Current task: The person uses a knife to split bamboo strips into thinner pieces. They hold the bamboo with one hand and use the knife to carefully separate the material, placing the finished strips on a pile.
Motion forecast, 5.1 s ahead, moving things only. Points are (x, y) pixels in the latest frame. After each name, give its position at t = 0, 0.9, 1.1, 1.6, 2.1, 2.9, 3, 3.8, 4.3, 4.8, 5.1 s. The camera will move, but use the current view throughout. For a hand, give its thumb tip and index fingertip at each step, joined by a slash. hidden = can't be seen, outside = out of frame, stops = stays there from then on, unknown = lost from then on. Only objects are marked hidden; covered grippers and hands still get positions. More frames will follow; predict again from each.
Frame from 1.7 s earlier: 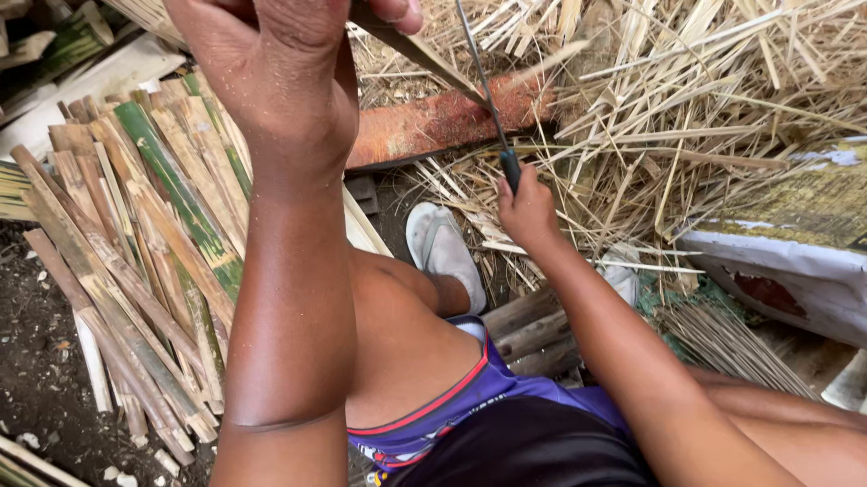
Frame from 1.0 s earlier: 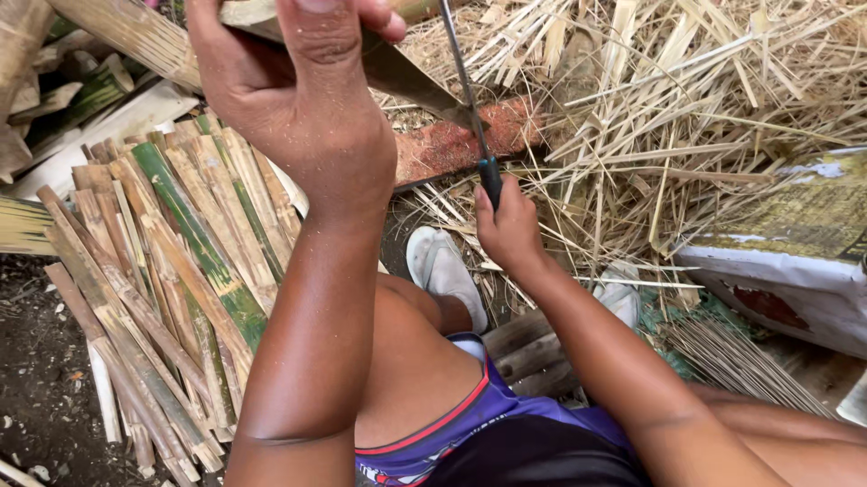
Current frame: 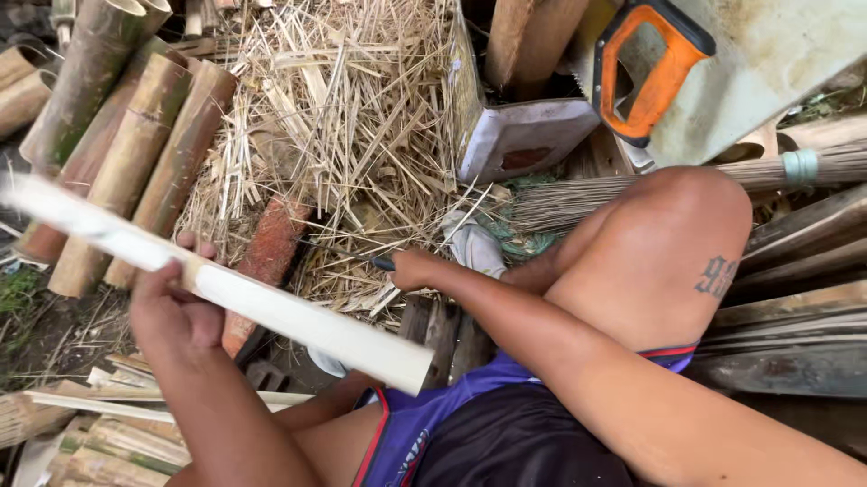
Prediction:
knife with black and blue handle: (355, 258) (322, 265) (234, 327) (143, 372) (261, 253) (267, 283) (235, 322) (249, 339) (254, 357) (324, 259) (179, 305)
bamboo strip with dark marks: (224, 284) (94, 361) (30, 400) (55, 393) (64, 395) (53, 418) (50, 428) (49, 424) (48, 428) outside outside
right hand: (389, 279)/(400, 272) (364, 300)/(377, 286) (311, 352)/(306, 326) (289, 353)/(286, 334) (313, 295)/(322, 281) (318, 303)/(318, 285) (324, 304)/(323, 288) (304, 355)/(297, 335) (314, 324)/(313, 310) (357, 286)/(365, 270) (257, 329)/(265, 309)

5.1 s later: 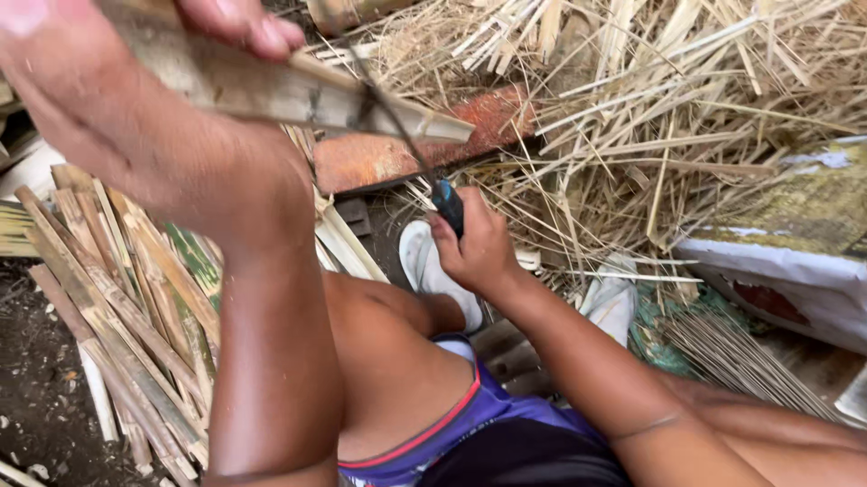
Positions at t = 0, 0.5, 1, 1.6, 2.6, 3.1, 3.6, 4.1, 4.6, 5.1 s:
knife with black and blue handle: (402, 135) (455, 152) (495, 164) (453, 145) (466, 114) (498, 174) (489, 174) (490, 178) (511, 198) (540, 171)
bamboo strip with dark marks: (298, 92) (321, 99) (297, 108) (241, 123) (385, 81) (408, 74) (277, 261) hidden hidden hidden
pale bamboo strip: (258, 159) (258, 159) (258, 159) (258, 159) (258, 159) (258, 159) (258, 159) (258, 159) (304, 144) (393, 115)
left hand: (47, 54)/(115, 7) (80, 71)/(169, 24) (124, 71)/(120, 29) (302, 117)/(223, 85) unknown
right hand: (441, 217)/(455, 203) (474, 243)/(486, 240) (496, 216)/(510, 222) (468, 231)/(480, 231) (467, 177)/(482, 183) (509, 217)/(522, 228) (512, 239)/(521, 246) (512, 248)/(519, 246) (521, 241)/(531, 252) (545, 242)/(560, 241)

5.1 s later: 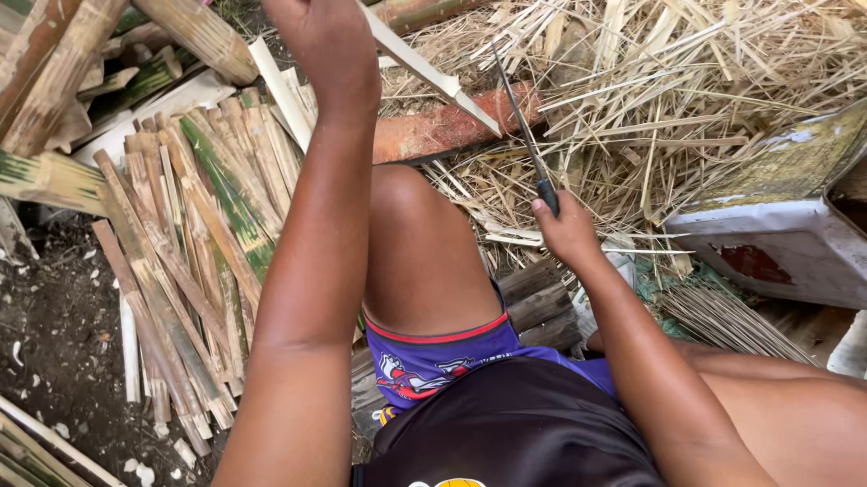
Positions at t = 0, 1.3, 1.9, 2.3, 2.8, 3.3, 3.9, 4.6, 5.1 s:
knife with black and blue handle: (528, 142) (458, 183) (443, 111) (474, 127) (483, 148) (460, 134) (483, 149) (474, 89) (503, 165)
pale bamboo strip: (406, 57) (478, 136) (430, 123) (397, 105) (362, 63) (398, 37) (360, 24) (407, 20) (390, 16)
left hand: outside (423, 177)/(421, 184) (322, 130)/(330, 148) (250, 117)/(277, 137) outside/(251, 13) outside outside outside outside
right hand: (535, 203)/(549, 206) (488, 209)/(503, 197) (466, 178)/(482, 172) (480, 179)/(494, 175) (500, 201)/(513, 191) (463, 173)/(478, 176) (489, 197)/(501, 194) (483, 165)/(497, 170) (508, 207)/(519, 213)

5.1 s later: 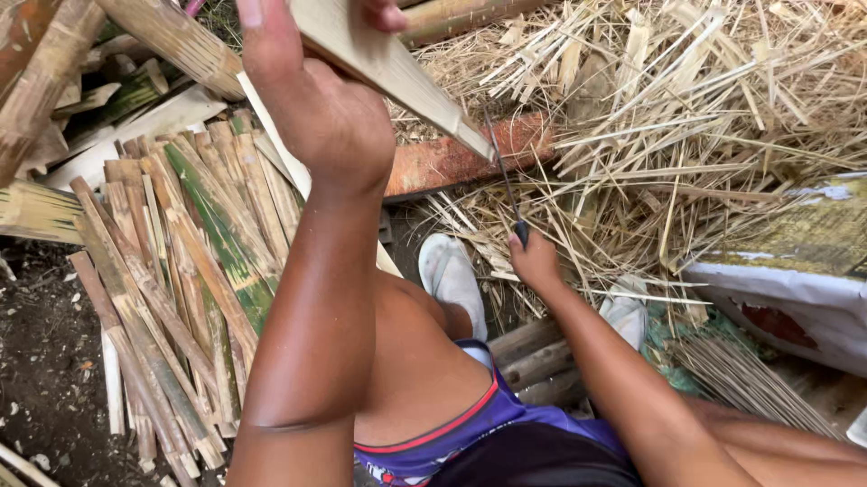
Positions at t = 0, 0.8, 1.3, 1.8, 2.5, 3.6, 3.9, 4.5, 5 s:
knife with black and blue handle: (505, 183) (502, 176) (466, 120) (501, 160) (665, 151) (418, 208) (405, 221) (481, 187) (424, 222)
pale bamboo strip: (393, 70) (403, 91) (404, 83) (427, 64) (485, 95) (431, 185) (427, 192) (420, 186) (456, 199)
left hand: outside (345, 18)/(372, 29) (343, 3)/(332, 7) (310, 11)/(292, 3) (467, 10)/outside (317, 227)/(324, 226) (292, 258)/(311, 254) (285, 262)/(279, 274) (396, 315)/(372, 306)
right hand: (508, 229)/(520, 234) (503, 223)/(515, 226) (465, 198)/(479, 206) (505, 217)/(514, 222) (629, 203)/(624, 218) (469, 253)/(480, 237) (469, 257)/(475, 241) (494, 230)/(505, 230) (476, 270)/(481, 252)

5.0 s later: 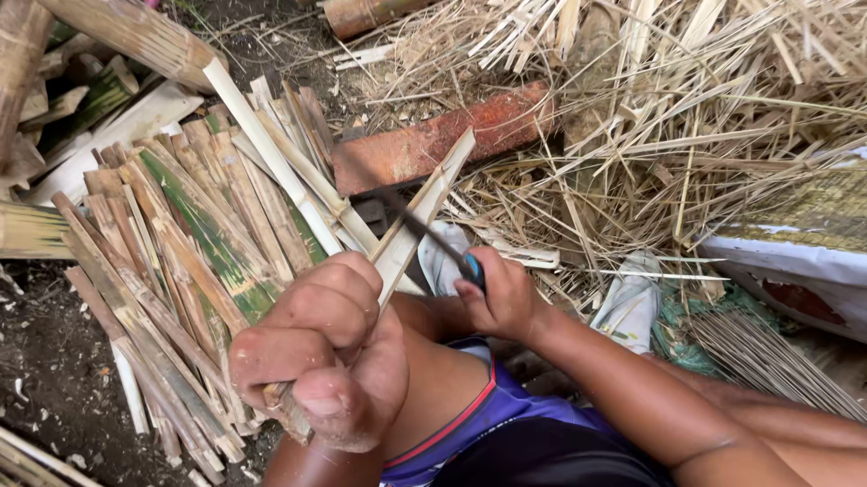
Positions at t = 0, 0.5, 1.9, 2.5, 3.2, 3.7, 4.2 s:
knife with black and blue handle: (413, 223) (484, 166) (464, 163) (453, 151) (450, 175) (486, 151) (510, 194)
pale bamboo strip: (406, 237) (364, 238) (386, 208) (369, 198) (317, 197) (346, 81) (284, 264)
left hand: (334, 382)/(323, 355) (202, 439)/(258, 325) (232, 311)/(368, 289) (337, 306)/(350, 230) (236, 269)/(251, 214) (399, 64)/(377, 68) (189, 127)/(169, 130)
right hand: (469, 270)/(474, 251) (493, 213)/(506, 215) (500, 244)/(509, 235) (476, 237)/(484, 228) (467, 220)/(478, 211) (496, 193)/(508, 201) (515, 221)/(525, 232)

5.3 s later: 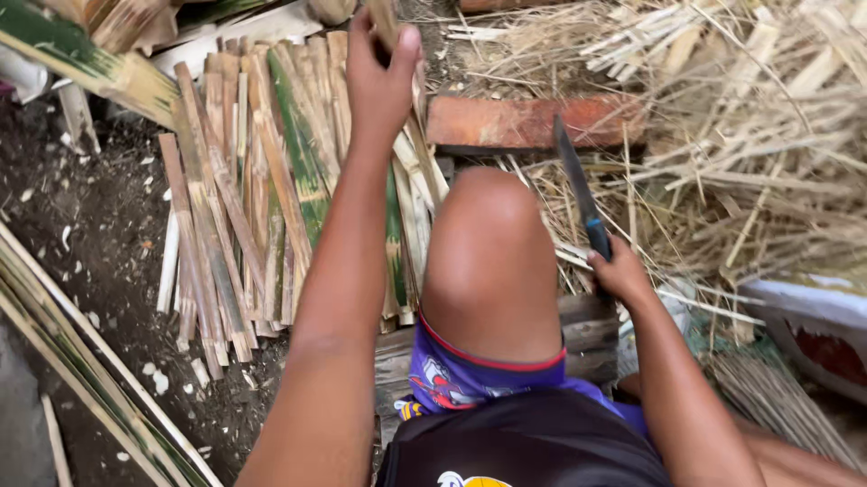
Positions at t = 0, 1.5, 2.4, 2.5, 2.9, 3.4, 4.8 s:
knife with black and blue handle: (581, 192) (611, 121) (591, 106) (592, 98) (556, 117) (570, 166) (536, 144)
cream bamboo strip: (406, 101) hidden hidden hidden outside outside (648, 60)
left hand: (411, 37)/(387, 14) outside outside outside outside outside (458, 37)/(439, 78)
right hand: (590, 254)/(602, 240) (604, 197)/(616, 189) (588, 196)/(606, 193) (592, 222)/(614, 199) (562, 206)/(581, 186) (568, 217)/(581, 214) (543, 214)/(562, 209)

